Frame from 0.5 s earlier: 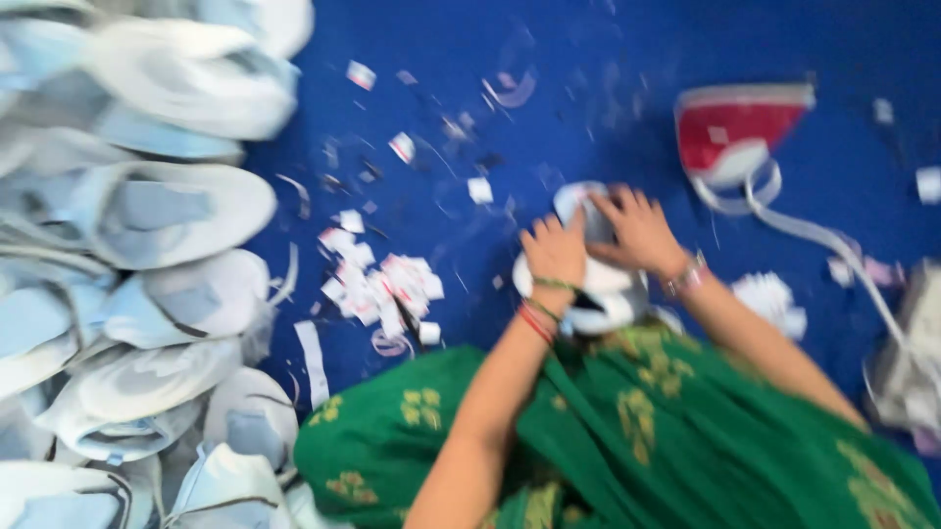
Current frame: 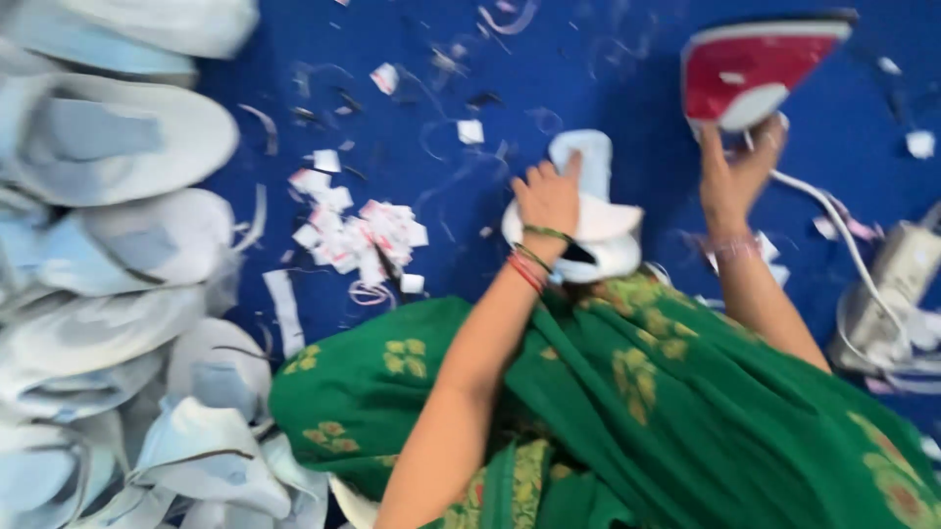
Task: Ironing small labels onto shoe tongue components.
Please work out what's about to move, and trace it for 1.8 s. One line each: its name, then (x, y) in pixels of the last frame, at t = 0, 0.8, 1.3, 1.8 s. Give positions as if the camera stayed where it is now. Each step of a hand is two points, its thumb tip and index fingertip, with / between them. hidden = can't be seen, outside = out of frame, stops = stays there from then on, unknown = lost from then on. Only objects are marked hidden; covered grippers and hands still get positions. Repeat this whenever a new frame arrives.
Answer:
red and white electric iron: (750, 76) (665, 151) (653, 162) (639, 164)
left hand: (561, 183)/(573, 155) (567, 186)/(579, 155) (571, 189)/(574, 170) (650, 242)/(620, 222)
right hand: (705, 131)/(757, 112) (621, 188)/(639, 137) (626, 163)/(655, 123) (619, 168)/(647, 129)

